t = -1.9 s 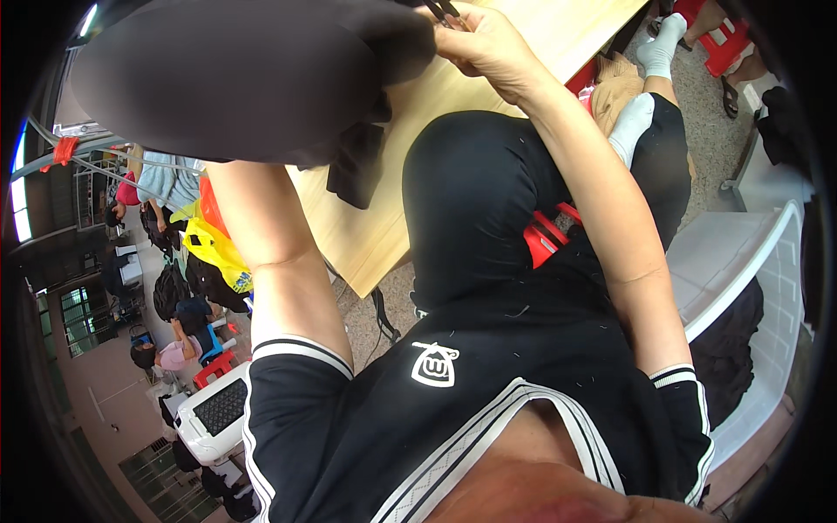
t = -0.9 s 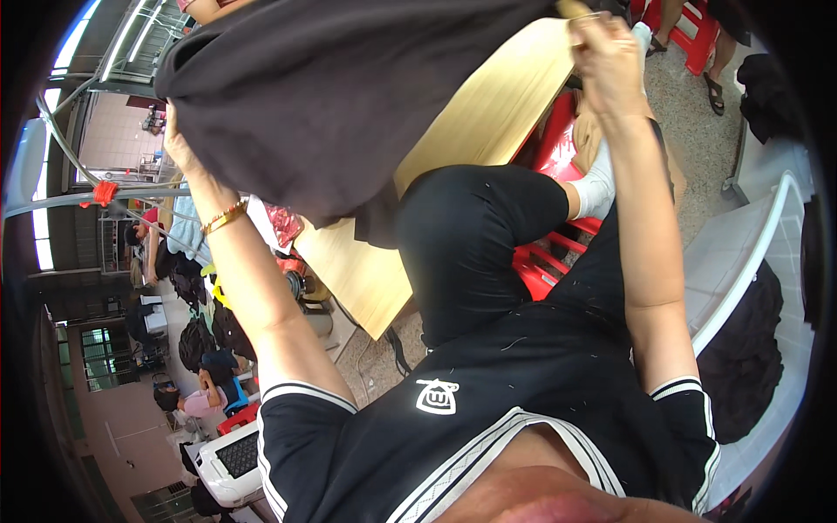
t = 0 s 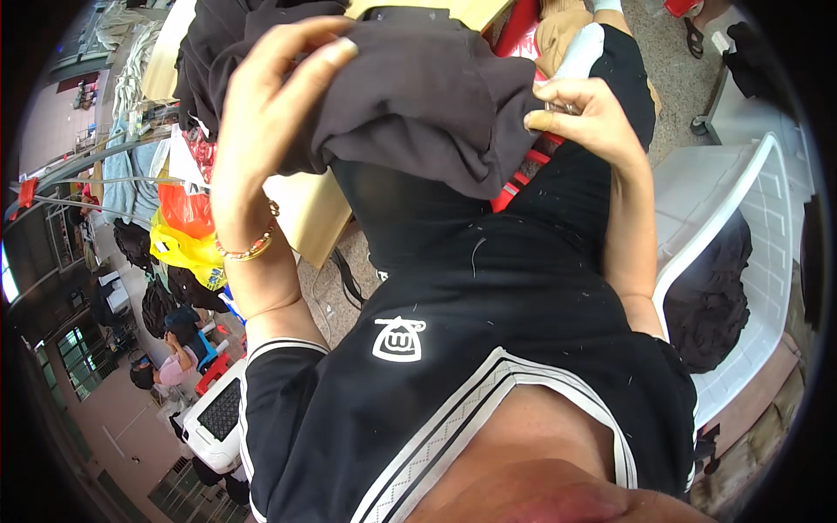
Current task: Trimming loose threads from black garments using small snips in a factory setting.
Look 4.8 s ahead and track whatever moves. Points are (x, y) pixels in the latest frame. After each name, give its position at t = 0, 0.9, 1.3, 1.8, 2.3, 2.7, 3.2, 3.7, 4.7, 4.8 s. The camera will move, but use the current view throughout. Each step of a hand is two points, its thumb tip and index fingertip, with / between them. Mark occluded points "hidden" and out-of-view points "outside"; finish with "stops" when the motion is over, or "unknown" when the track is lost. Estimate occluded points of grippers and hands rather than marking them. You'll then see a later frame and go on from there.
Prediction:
small black thread snips: (560, 107) (556, 116) (549, 78) (471, 56) (469, 50) (498, 50) (429, 70) (397, 79) (541, 198) (540, 209)
black buttoned garment: (392, 105) (416, 155) (413, 149) (407, 147) (408, 150) (404, 151) (381, 162) stops
left hand: (327, 49)/(328, 30) (433, 104)/(436, 48) (390, 49)/(403, 46) (381, 37)/(402, 25) (389, 40)/(410, 29) (383, 87)/(381, 80) (318, 97)/(333, 80) (317, 91)/(339, 73) (336, 146)/(305, 146) (338, 142)/(305, 141)
right hand: (535, 124)/(538, 118) (520, 139)/(507, 105) (499, 92)/(503, 41) (464, 75)/(448, 24) (471, 71)/(456, 33) (465, 63)/(468, 41) (418, 95)/(391, 44) (409, 98)/(369, 63) (511, 166)/(522, 135) (499, 181)/(524, 152)

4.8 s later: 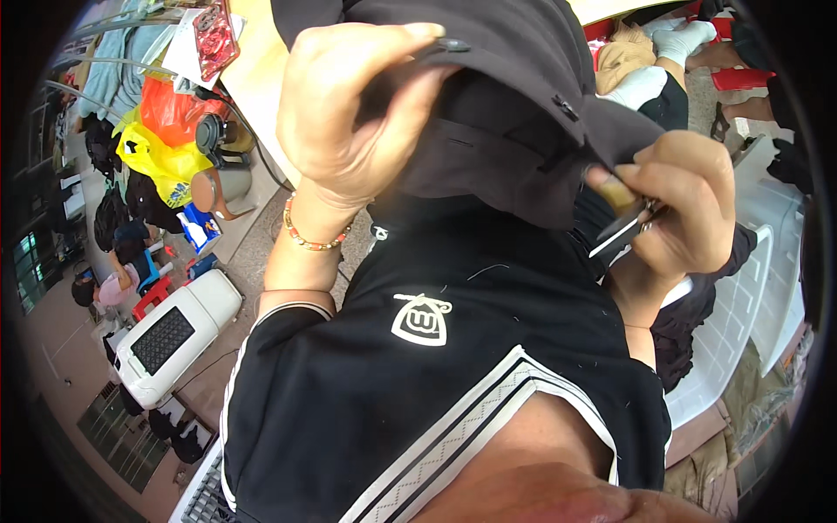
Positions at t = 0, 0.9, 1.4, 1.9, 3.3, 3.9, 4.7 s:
small black thread snips: (628, 228) (566, 156) (520, 173) (585, 92) (519, 62) (536, 100) (555, 151)
black buttoned garment: (490, 111) (460, 106) (440, 102) (471, 122) (471, 141) (485, 162) (495, 153)
left hand: (441, 66)/(430, 43) (421, 60)/(396, 39) (380, 64)/(388, 44) (421, 72)/(430, 40) (437, 81)/(454, 54) (434, 105)/(465, 77) (466, 112)/(478, 86)
right hand: (590, 184)/(639, 173) (489, 159)/(508, 70) (468, 153)/(480, 126) (545, 100)/(546, 22) (521, 87)/(501, 31) (526, 56)/(531, 4) (529, 172)/(538, 102)

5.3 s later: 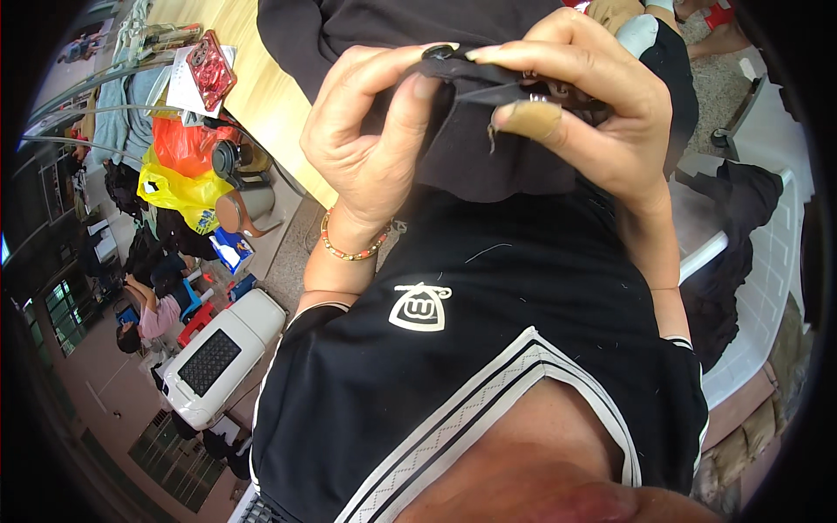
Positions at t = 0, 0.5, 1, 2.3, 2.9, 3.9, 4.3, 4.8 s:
small black thread snips: (517, 94) (607, 26) (625, 57) (620, 126) (630, 131) (636, 145) (645, 146) (636, 147)
black buttoned garment: (471, 118) (428, 27) hidden hidden hidden hidden hidden hidden
left hand: (433, 74)/(427, 52) (400, 89)/(404, 14) unknown
right hand: (498, 121)/(486, 51) (602, 43)/(595, 12) (617, 66)/(611, 49) (621, 129)/(615, 116) (636, 133)/(624, 118) (643, 141)/(630, 122) (654, 142)/(636, 121) (645, 144)/(625, 123)

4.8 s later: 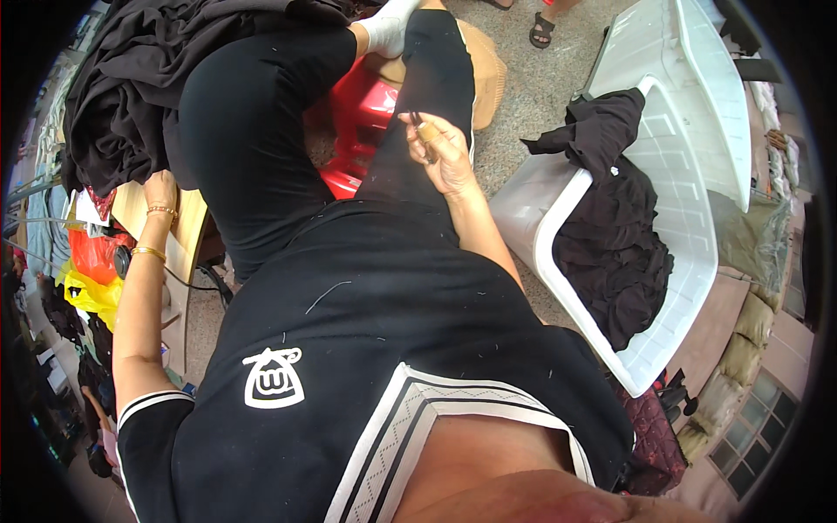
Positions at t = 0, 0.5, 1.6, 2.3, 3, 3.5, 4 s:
small black thread snips: (421, 133) (431, 138) (443, 139) (453, 147) (450, 142) (408, 127) (407, 108)
left hand: (163, 169)/(166, 176) (162, 166)/(164, 166) (165, 180)/(165, 176) (162, 179)/(163, 175) (181, 184)/(184, 180) (185, 168)/(182, 164) (198, 181)/(192, 168)
right hand: (425, 126)/(404, 118) (437, 127)/(415, 118) (453, 133)/(430, 118) (462, 140)/(442, 126) (456, 138)/(433, 124) (412, 121)/(398, 115) (409, 102)/(396, 100)

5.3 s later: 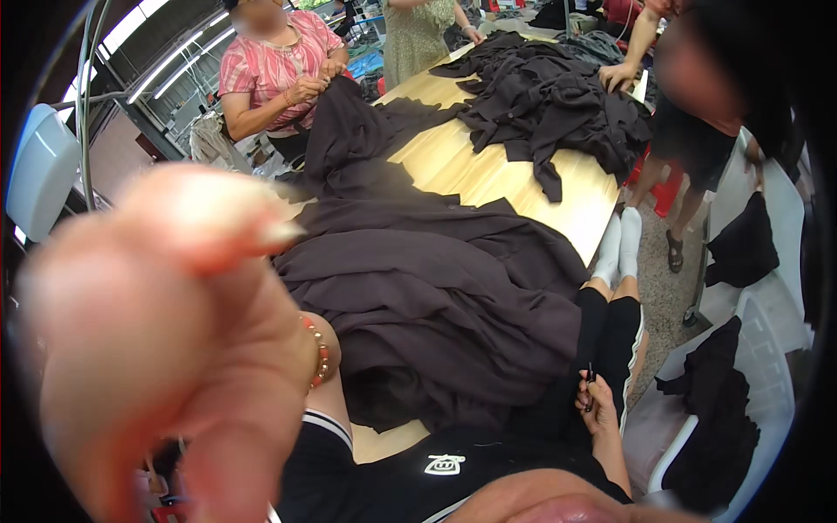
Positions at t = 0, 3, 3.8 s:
small black thread snips: (588, 386) hidden (626, 294)
black buttoned garment: hidden (491, 269) (519, 306)
left hand: (256, 501)/(171, 423) (473, 174)/(476, 168) (539, 206)/(539, 190)
right hand: (591, 385)/(584, 375) (774, 340)/(771, 299) (603, 298)/(604, 291)

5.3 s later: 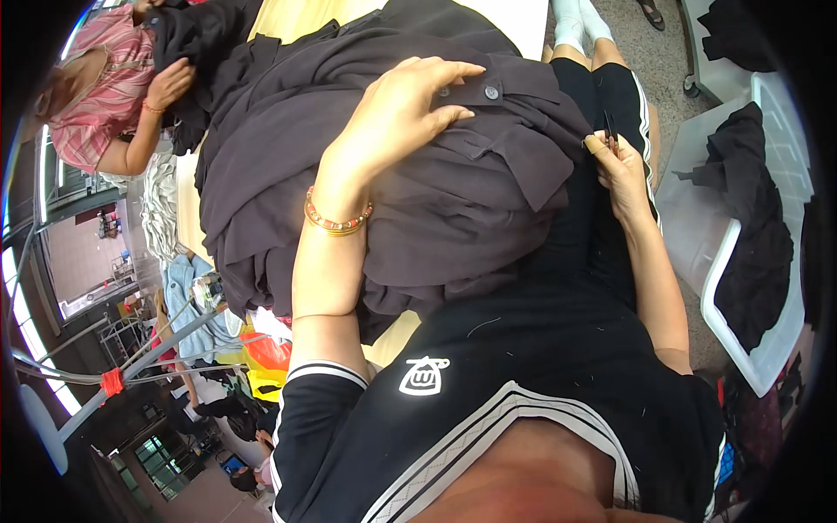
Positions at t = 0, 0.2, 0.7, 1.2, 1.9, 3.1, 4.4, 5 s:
small black thread snips: (611, 136) (608, 137) (608, 142) (617, 142) (553, 106) (529, 105) (526, 113) (527, 114)
black buttoned garment: (477, 131) (477, 135) (486, 147) (491, 155) (488, 157) (485, 165) (477, 176) (477, 177)
left hand: (471, 109)/(476, 76) (483, 112)/(479, 81) (495, 111)/(477, 89) (490, 115)/(474, 93) (493, 108)/(486, 90) (500, 117)/(495, 100) stops
right hand: (589, 139)/(590, 143) (585, 141)/(586, 143) (586, 144)/(585, 143) (592, 142)/(594, 136) (544, 122)/(538, 80) (543, 121)/(523, 86) (548, 125)/(526, 94) (544, 126)/(522, 97)

